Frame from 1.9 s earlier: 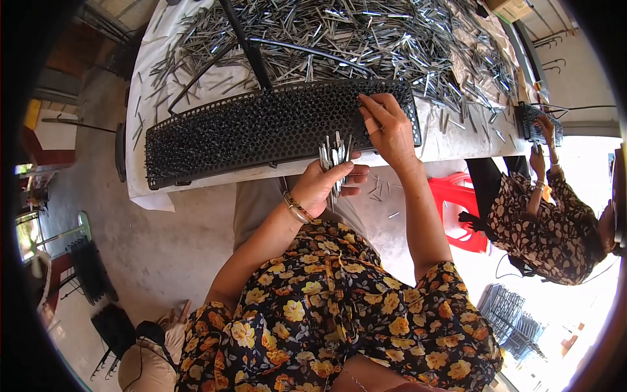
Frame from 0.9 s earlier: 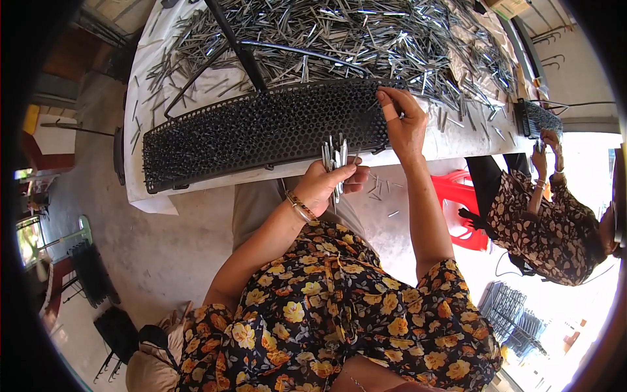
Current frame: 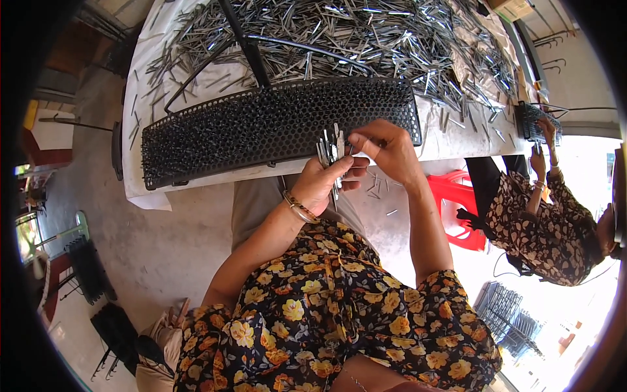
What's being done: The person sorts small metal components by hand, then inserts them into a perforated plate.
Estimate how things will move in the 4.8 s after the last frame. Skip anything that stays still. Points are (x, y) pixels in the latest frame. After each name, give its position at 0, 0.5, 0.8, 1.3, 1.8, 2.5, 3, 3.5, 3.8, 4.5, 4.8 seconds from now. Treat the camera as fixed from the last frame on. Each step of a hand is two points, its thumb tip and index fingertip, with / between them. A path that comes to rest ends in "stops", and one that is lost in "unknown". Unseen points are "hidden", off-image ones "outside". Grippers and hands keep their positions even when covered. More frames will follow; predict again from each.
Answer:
bundle of thin metal strips: (332, 157) (340, 160) (338, 161) (337, 159) (342, 159) (340, 160) (340, 161) (340, 162) (343, 161) stops
left hand: (349, 157)/(358, 154) (353, 156)/(361, 159) (351, 158)/(359, 159) (350, 158)/(357, 158) (356, 161)/(364, 160) (354, 160)/(360, 156) (353, 161)/(361, 158) (355, 161)/(363, 159) (354, 160)/(363, 157) (362, 161)/(370, 161) (362, 161)/(371, 160)
right hand: (359, 136)/(359, 129) (390, 100)/(391, 92) (378, 106)/(379, 98) (380, 109)/(384, 104) (363, 143)/(361, 140) (393, 98)/(393, 92) (386, 108)/(387, 99) (386, 107)/(387, 97) (383, 108)/(387, 99) (408, 95)/(409, 90) (392, 102)/(393, 94)

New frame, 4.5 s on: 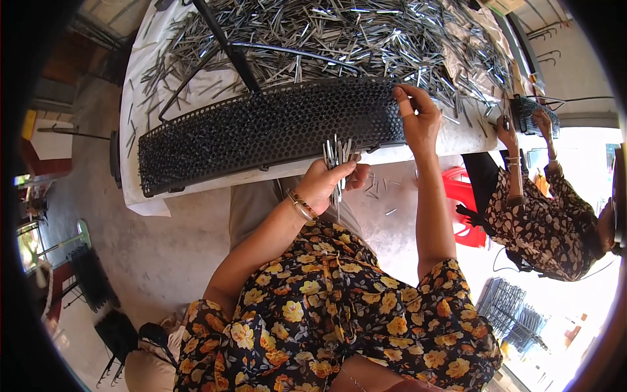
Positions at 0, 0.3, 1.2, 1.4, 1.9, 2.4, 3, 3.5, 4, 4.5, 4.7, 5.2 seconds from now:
right hand: (397, 93)/(399, 88) (381, 101)/(383, 93) (398, 93)/(398, 86) (396, 93)/(397, 87) (384, 102)/(385, 93) (360, 144)/(359, 142) (405, 95)/(406, 88) (402, 96)/(401, 90) (393, 105)/(393, 96) (395, 101)/(396, 94) (373, 133)/(372, 128) (420, 101)/(416, 99)

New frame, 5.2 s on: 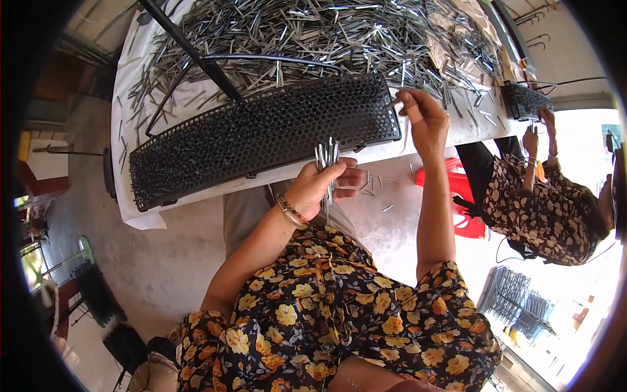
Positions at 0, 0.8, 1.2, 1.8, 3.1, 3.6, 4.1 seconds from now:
left hand: (343, 163)/(355, 164) (339, 163)/(352, 165) (338, 163)/(349, 165) (341, 160)/(348, 158) (336, 173)/(345, 172) (336, 174)/(346, 173) unknown
right hand: (405, 96)/(401, 94) (390, 98)/(390, 91) (389, 102)/(390, 93) (366, 138)/(348, 134) (352, 100)/(351, 94) (345, 110)/(345, 102) (344, 111)/(342, 100)

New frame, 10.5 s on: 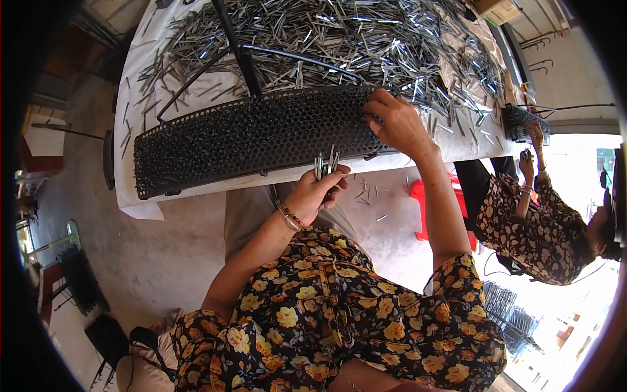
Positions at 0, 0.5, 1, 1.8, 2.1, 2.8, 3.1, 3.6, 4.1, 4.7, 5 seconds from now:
right hand: (373, 118)/(371, 111) (372, 118)/(372, 112) (372, 121)/(368, 113) (371, 116)/(369, 113) (360, 119)/(360, 112) (356, 126)/(356, 116) (352, 142)/(353, 135) (390, 113)/(389, 108) (383, 111)/(384, 105) (371, 119)/(374, 108) (363, 134)/(364, 128)

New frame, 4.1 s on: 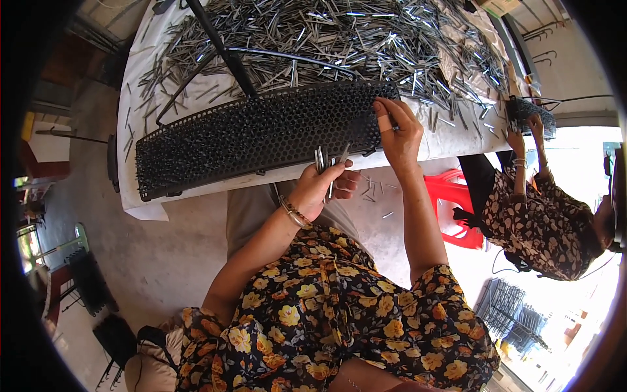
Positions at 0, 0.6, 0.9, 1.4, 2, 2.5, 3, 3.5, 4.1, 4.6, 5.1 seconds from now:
right hand: (379, 106)/(380, 100) (368, 115)/(370, 104) (360, 130)/(361, 124) (373, 112)/(373, 107) (358, 120)/(360, 113) (361, 123)/(360, 113) (354, 147)/(353, 140) (376, 113)/(376, 104) (354, 154)/(354, 148) (392, 105)/(389, 99) (388, 109)/(384, 101)

